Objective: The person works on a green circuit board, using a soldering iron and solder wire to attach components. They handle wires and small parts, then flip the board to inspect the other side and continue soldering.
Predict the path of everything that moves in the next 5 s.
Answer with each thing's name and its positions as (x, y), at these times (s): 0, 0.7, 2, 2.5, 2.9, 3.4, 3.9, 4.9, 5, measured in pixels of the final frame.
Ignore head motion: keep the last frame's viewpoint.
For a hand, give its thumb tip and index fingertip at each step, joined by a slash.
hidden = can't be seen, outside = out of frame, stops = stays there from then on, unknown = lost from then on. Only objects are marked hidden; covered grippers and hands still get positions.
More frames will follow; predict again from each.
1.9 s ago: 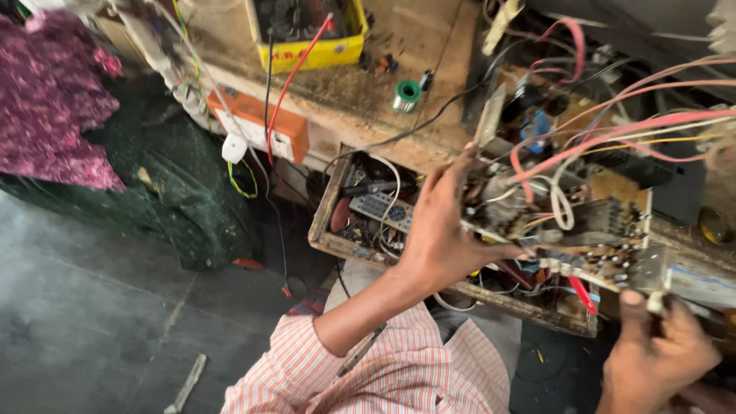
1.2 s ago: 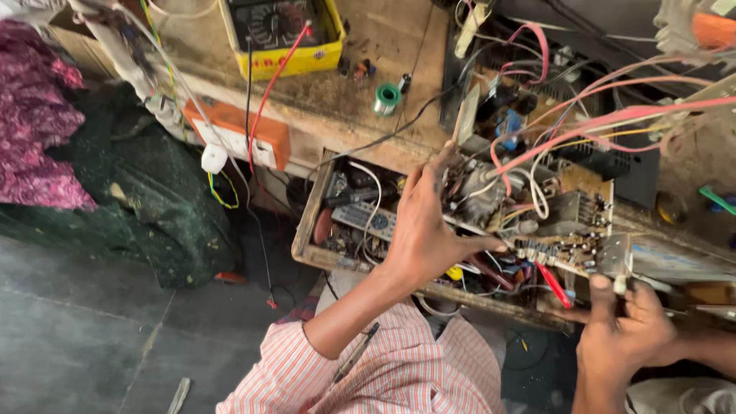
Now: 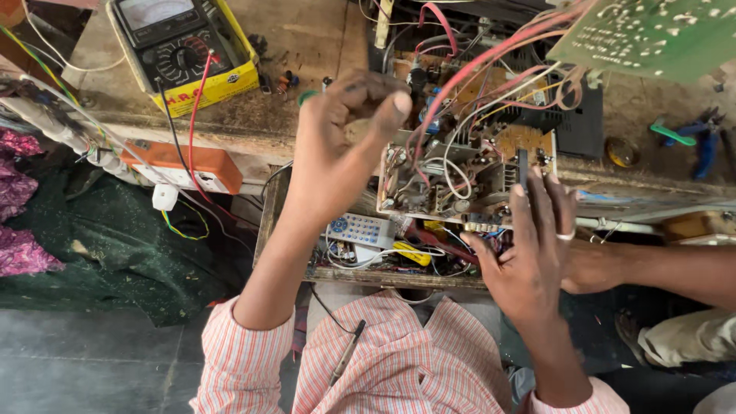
brown TV circuit board with wires: (471, 149) (469, 146) (446, 133) (464, 186) (464, 186) (464, 186) (464, 186) (472, 150) (471, 152)
left hand: (402, 103)/(401, 106) (379, 187)/(381, 198) (384, 180)/(403, 186) (351, 296)/(346, 265) (322, 310)/(310, 272) (317, 284)/(314, 267) (316, 257)/(314, 248) (373, 186)/(380, 174) (374, 185)/(381, 175)
right hand: (468, 235)/(517, 190) (475, 226)/(473, 208) (501, 206)/(518, 194) (521, 264)/(547, 244) (471, 301)/(481, 281) (473, 302)/(481, 280) (478, 303)/(486, 282) (572, 230)/(564, 209) (577, 227)/(566, 215)

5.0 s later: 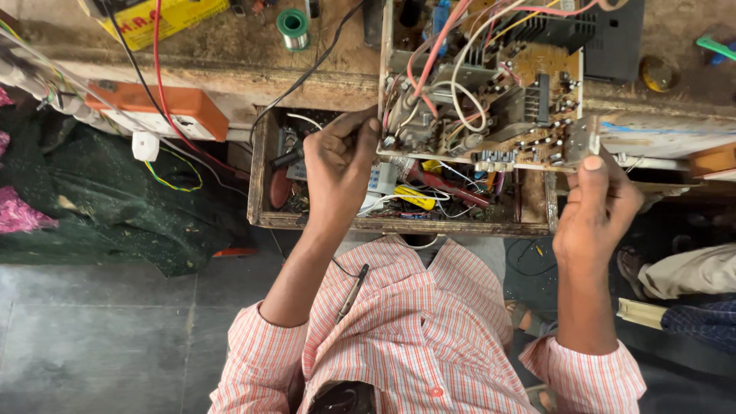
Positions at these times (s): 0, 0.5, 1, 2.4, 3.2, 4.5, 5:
brown TV circuit board with wires: (483, 78) (484, 86) (484, 92) (482, 84) (478, 79) (575, 20) (573, 9)
left hand: (373, 122)/(381, 110) (374, 124)/(383, 112) (371, 122)/(380, 114) (362, 119)/(366, 112) (349, 108)/(351, 90) unknown
right hand: (595, 161)/(584, 149) (602, 164)/(581, 188) (596, 159)/(580, 176) (578, 147)/(570, 134) (572, 125)/(557, 104) (722, 159)/(691, 152) (732, 170)/(698, 158)

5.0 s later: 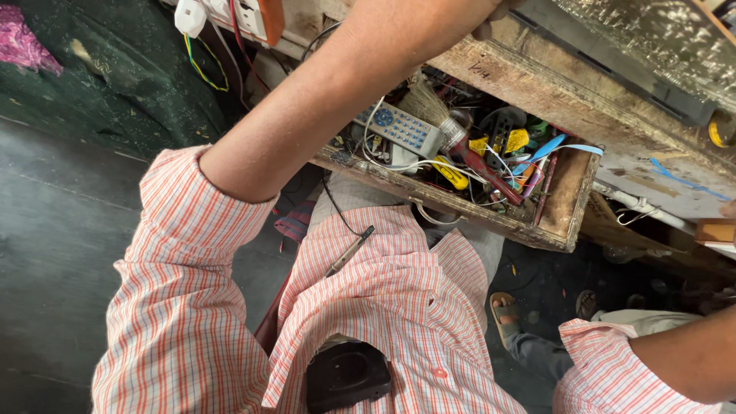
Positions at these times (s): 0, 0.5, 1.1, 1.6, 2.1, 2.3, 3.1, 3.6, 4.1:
brown TV circuit board with wires: (673, 34) (668, 35) (584, 117) (562, 120) (547, 120) (540, 119) (539, 121) (528, 120) (549, 106)
right hand: outside/(726, 219) outside/(722, 215) (678, 238)/(658, 210) (623, 235)/(621, 198) (595, 235)/(604, 200) (590, 233)/(598, 201) (593, 232)/(595, 199) (587, 231)/(586, 195) (603, 211)/(596, 181)

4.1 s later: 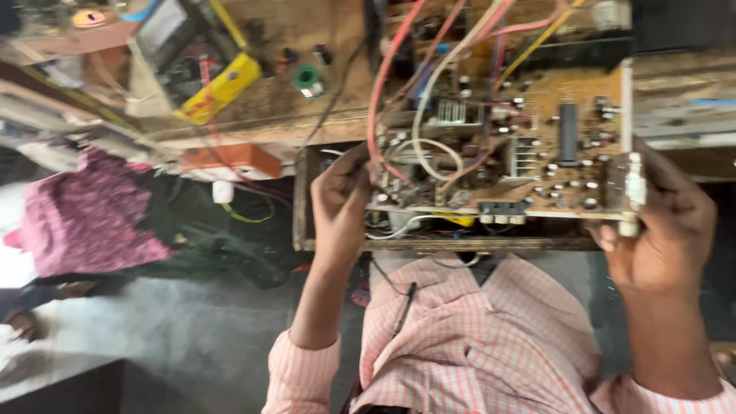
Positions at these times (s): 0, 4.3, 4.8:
brown TV circuit board with wires: (504, 115) (583, 68) (570, 42)
right hand: (641, 190)/(621, 155) (519, 164)/(550, 118) (496, 128)/(537, 75)

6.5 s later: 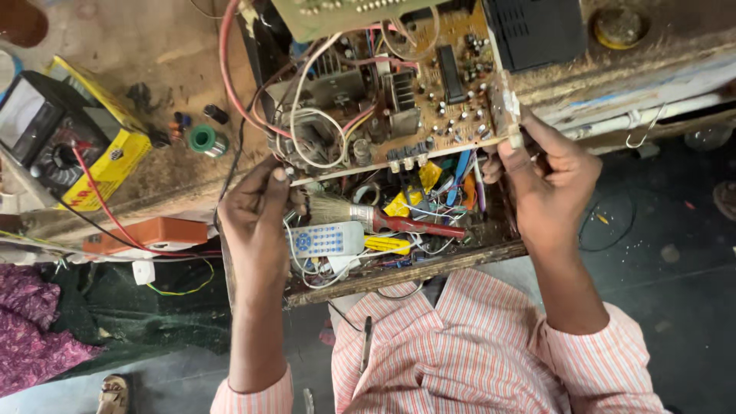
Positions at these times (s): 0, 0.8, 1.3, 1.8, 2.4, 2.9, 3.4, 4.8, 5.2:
brown TV circuit board with wires: (385, 86) (417, 81) hidden hidden hidden hidden hidden hidden hidden
plug with thin black cord: hidden hidden hidden hidden hidden hidden hidden (272, 323) (293, 315)
right hand: (504, 141)/(516, 110) (538, 189)/(546, 168) (580, 169)/(581, 163) (456, 319)/(451, 314) (404, 312)/(401, 302) (365, 318)/(353, 302) (324, 285)/(316, 257) (302, 321)/(283, 293) (303, 285)/(300, 271)

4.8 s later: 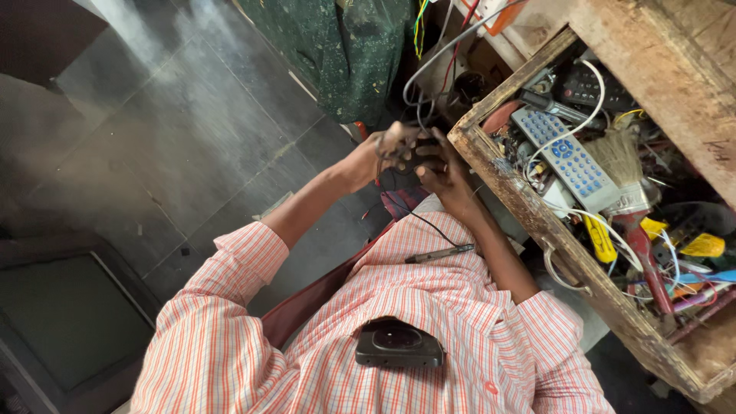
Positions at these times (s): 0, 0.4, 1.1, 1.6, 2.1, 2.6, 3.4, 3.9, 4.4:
plug with thin black cord: (405, 149) (412, 162) (354, 145) (294, 102) (305, 55) (415, 33) (466, 9) (479, 1) outside
left hand: (400, 131)/(422, 137) (421, 171)/(425, 158) (351, 123)/(355, 127) (298, 95)/(302, 93) (311, 64)/(298, 45) (408, 58)/(404, 22) (470, 15)/(462, 22) (481, 14)/(469, 26) outside/(467, 29)
right hand: (419, 175)/(426, 142) (440, 156)/(444, 144) (433, 174)/(428, 189) (418, 177)/(419, 167) (420, 177)/(417, 162) (417, 184)/(412, 168) (409, 174)/(403, 159) (414, 180)/(409, 167) (416, 178)/(413, 166)

